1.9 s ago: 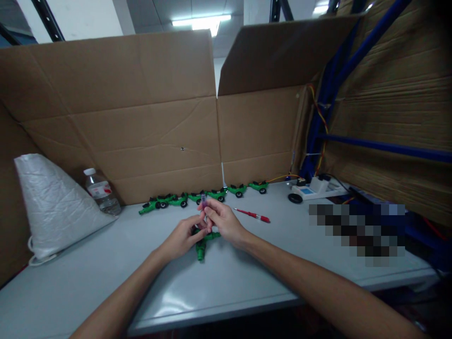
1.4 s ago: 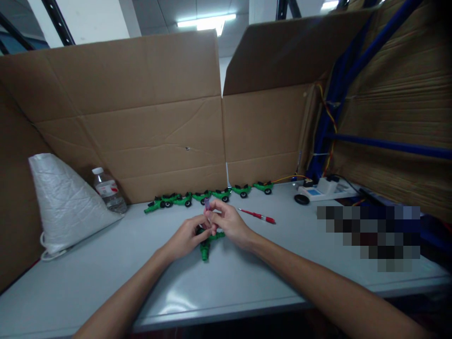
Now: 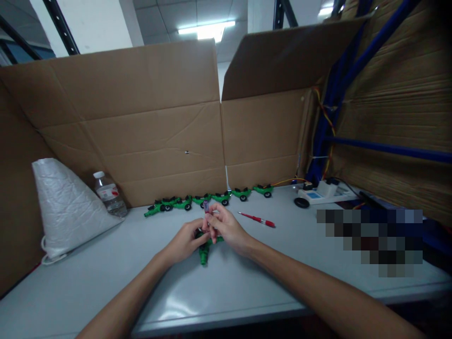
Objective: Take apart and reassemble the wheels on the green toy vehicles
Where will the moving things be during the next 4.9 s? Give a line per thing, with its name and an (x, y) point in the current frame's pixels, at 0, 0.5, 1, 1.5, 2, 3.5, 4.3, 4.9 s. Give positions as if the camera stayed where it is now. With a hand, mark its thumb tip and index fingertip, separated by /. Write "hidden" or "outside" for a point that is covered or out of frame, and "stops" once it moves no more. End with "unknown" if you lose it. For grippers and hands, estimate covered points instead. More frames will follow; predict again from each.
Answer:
right hand: (205, 214)/(207, 215) (205, 213)/(207, 218) (205, 213)/(208, 217) (206, 213)/(207, 220) (203, 221)/(206, 222) (207, 221)/(209, 224) stops

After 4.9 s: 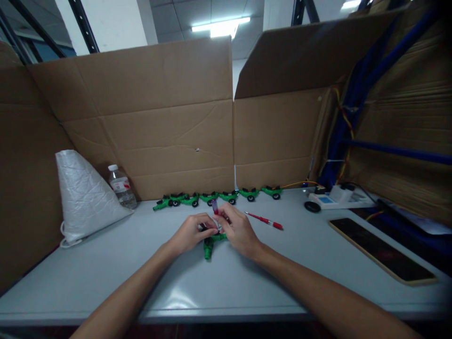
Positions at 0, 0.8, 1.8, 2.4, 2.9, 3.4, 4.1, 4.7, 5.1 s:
right hand: (217, 216)/(217, 220) (216, 217)/(217, 220) (216, 217)/(219, 220) (217, 216)/(220, 222) (216, 215)/(217, 212) (215, 211)/(219, 208) (220, 205)/(216, 210) (217, 206)/(216, 208) (216, 209)/(213, 212)

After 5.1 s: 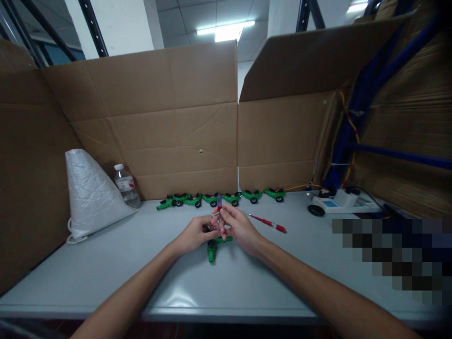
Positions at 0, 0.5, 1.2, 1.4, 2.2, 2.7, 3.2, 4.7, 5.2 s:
right hand: (220, 210)/(217, 213) (216, 214)/(221, 218) (217, 211)/(220, 211) (218, 210)/(216, 214) (215, 214)/(217, 214) (213, 218)/(216, 217) (214, 217)/(217, 220) (215, 215)/(214, 218) (218, 215)/(216, 218)

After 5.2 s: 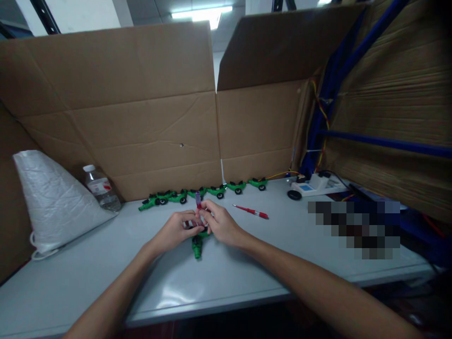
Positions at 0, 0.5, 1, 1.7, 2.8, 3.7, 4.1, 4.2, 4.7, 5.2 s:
purple-handled screwdriver: (199, 206) (213, 194) (218, 194) (224, 209) hidden (222, 208) stops
left hand: (203, 228)/(203, 231) (199, 216)/(197, 220) (200, 217)/(203, 211) (207, 239)/(201, 236) (201, 238)/(197, 236) (199, 230)/(203, 218) (200, 246)/(206, 222) (200, 249)/(205, 224) (204, 248)/(205, 228) (205, 248)/(205, 228)
right hand: (200, 211)/(199, 215) (213, 197)/(213, 201) (220, 197)/(219, 201) (226, 210)/(226, 208) (208, 224)/(209, 222) (201, 233)/(206, 227) (200, 240)/(202, 234) (201, 238)/(202, 232) (204, 233)/(202, 228) (204, 233)/(201, 228)

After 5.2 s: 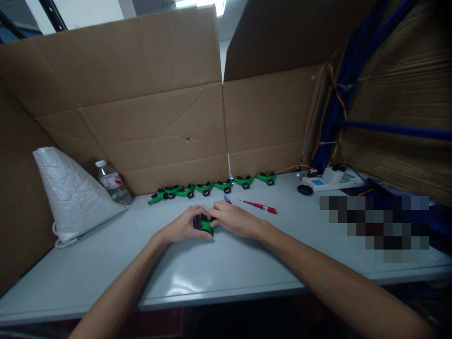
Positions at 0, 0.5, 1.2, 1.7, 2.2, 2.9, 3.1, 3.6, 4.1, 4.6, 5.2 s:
green Y-shaped plastic toy body: (206, 224) (209, 224) (210, 225) (211, 224) (210, 224) (206, 206) (206, 205) (206, 208) (201, 206) (193, 196) (198, 197)
small black plastic knob: hidden hidden hidden hidden hidden hidden hidden (211, 202) (215, 199) (220, 207) hidden
left hand: (212, 241)/(213, 221) (212, 241)/(212, 221) (213, 241)/(212, 221) (213, 242)/(214, 220) (209, 241)/(210, 217) (210, 216)/(203, 193) (211, 216)/(203, 190) (207, 207)/(206, 207) (204, 204)/(203, 204) (190, 193)/(192, 192) (198, 200)/(195, 194)
right hand: (212, 226)/(209, 221) (214, 211)/(213, 210) (228, 206)/(220, 202) (230, 204)/(219, 201) (217, 204)/(216, 205) (211, 206)/(209, 205) (211, 204)/(210, 204) (210, 208)/(209, 204) (214, 200)/(215, 199) (220, 210)/(220, 210) (212, 209)/(216, 207)

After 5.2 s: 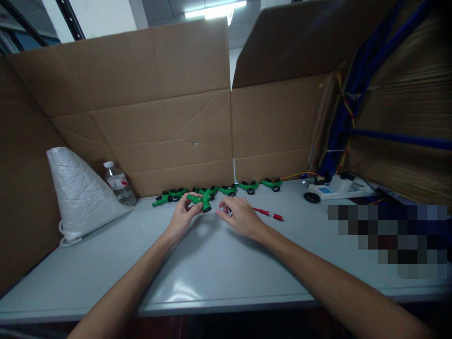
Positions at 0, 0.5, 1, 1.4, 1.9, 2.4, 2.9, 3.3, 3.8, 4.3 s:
green Y-shaped plastic toy body: (203, 201) (206, 201) (200, 208) (197, 209) (197, 206) (197, 206) (197, 209) (199, 209) stops
red screwdriver: (266, 213) (266, 213) (266, 213) (266, 213) (278, 216) (262, 213) (231, 208) (229, 207) (240, 204) (238, 205)
left hand: (203, 203)/(200, 198) (209, 209)/(201, 199) (204, 202)/(198, 204) (199, 197)/(202, 201) (204, 203)/(196, 204) (204, 204)/(196, 203) (201, 200)/(204, 199) (204, 201)/(205, 200) (208, 201)/(205, 211) (208, 202)/(206, 213)
right hand: (217, 213)/(220, 211) (214, 213)/(218, 211) (237, 197)/(237, 199) (237, 203)/(234, 203) (245, 202)/(244, 201) (247, 195)/(244, 193) (218, 212)/(212, 210) (219, 211)/(214, 210) (221, 213)/(217, 213) (222, 214)/(217, 215)

